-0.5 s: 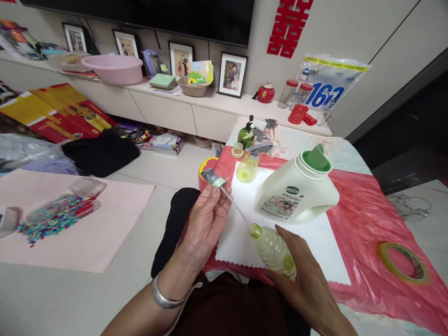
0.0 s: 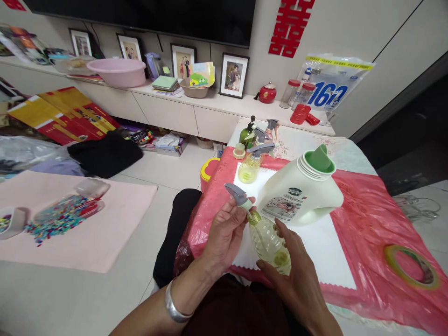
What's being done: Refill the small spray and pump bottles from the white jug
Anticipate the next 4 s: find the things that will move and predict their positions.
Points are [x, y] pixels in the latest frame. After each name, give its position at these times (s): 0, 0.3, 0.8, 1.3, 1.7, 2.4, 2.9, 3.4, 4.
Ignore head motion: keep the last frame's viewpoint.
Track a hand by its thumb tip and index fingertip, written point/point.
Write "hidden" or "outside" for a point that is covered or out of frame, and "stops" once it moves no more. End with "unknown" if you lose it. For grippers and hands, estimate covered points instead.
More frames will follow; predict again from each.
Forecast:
ribbed clear yellowish spray bottle: [270, 244] [267, 241] [266, 242] [263, 250] [265, 253] [265, 252] [266, 253] [264, 258] [265, 255]
grey trigger spray head with tube: [239, 196] [244, 199] [245, 200] [245, 199] [247, 197] [253, 198] [250, 202] [253, 204] [256, 202]
left hand: [249, 209]/[245, 197] [251, 213]/[249, 202] [251, 216]/[250, 204] [250, 214]/[252, 205] [251, 214]/[253, 205] [254, 216]/[253, 207] [256, 219]/[258, 207] [255, 224]/[261, 211] [255, 222]/[260, 211]
right hand: [266, 255]/[278, 222] [261, 253]/[275, 220] [262, 254]/[275, 221] [274, 260]/[265, 227] [282, 249]/[263, 232] [281, 249]/[264, 229] [284, 253]/[265, 233] [281, 252]/[260, 238] [283, 250]/[263, 233]

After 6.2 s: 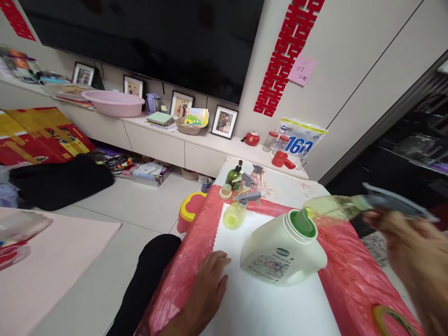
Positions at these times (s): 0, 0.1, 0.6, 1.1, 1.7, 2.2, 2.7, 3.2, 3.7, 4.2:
white detergent jug with green spout: [283, 252] [283, 252] [283, 252] [283, 252] [285, 252] [321, 250] [327, 252] [336, 260] stops
ribbed clear yellowish spray bottle: [330, 209] [301, 201] [263, 199] stops
grey trigger spray head with tube: [392, 202] [335, 193] [277, 186] stops
left hand: [222, 275]/[231, 263] [221, 277]/[230, 265] [218, 277]/[227, 269] [218, 276]/[226, 268] [221, 273]/[228, 267] [222, 272]/[228, 267] [221, 273]/[228, 268] [222, 272]/[228, 271] [242, 289]/[244, 293] [234, 299]/outside
right hand: [363, 207]/[365, 213] [336, 198]/[335, 203] [277, 191]/[277, 191] [279, 194]/[278, 194] [306, 265]/[304, 244] [344, 244]/[337, 242] [347, 251]/[345, 249] [309, 324]/[306, 305] [272, 308]/[259, 298] outside

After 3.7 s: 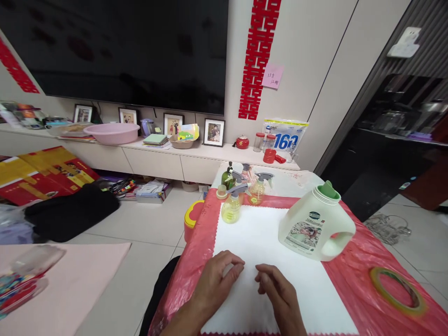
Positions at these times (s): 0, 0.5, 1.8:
left hand: [239, 264]/[242, 269] [223, 257]/[225, 301] [232, 260]/[234, 292]
right hand: [264, 273]/[257, 272] [287, 283]/[272, 308] [265, 267]/[259, 299]

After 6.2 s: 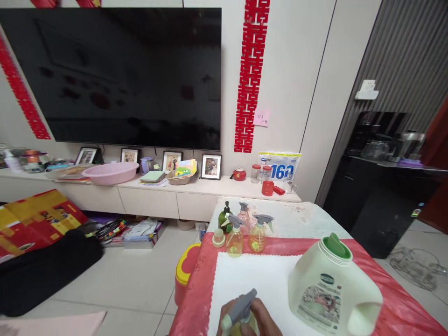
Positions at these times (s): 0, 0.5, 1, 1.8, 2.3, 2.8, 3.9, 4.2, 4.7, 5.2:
white detergent jug with green spout: [332, 289] [332, 289] [332, 289] [332, 289] [333, 289] [335, 296] outside outside outside outside
round yellow spray bottle: hidden hidden [246, 333] [244, 333] [246, 333] [246, 332] [250, 327] stops
grey trigger spray head with tube: hidden hidden [291, 271] [241, 284] stops

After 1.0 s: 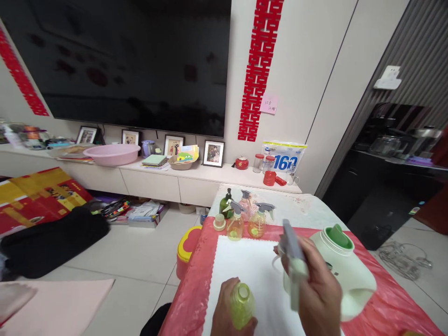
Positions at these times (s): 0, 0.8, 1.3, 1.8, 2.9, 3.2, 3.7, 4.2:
white detergent jug with green spout: [337, 274] [337, 274] [327, 274] [328, 280] outside outside outside [342, 335]
grey trigger spray head with tube: [293, 257] [240, 264] stops
left hand: [251, 314]/[236, 281] [250, 316]/[235, 281] [248, 317]/[235, 281] [252, 316]/[237, 280] [257, 320]/[241, 280] stops
right hand: [285, 255]/[285, 238] [266, 272]/[263, 259] [358, 284]/[362, 270] [358, 289]/[358, 280] outside/[392, 322] outside/[386, 324] [376, 330]/[361, 300] [372, 326]/[357, 301]

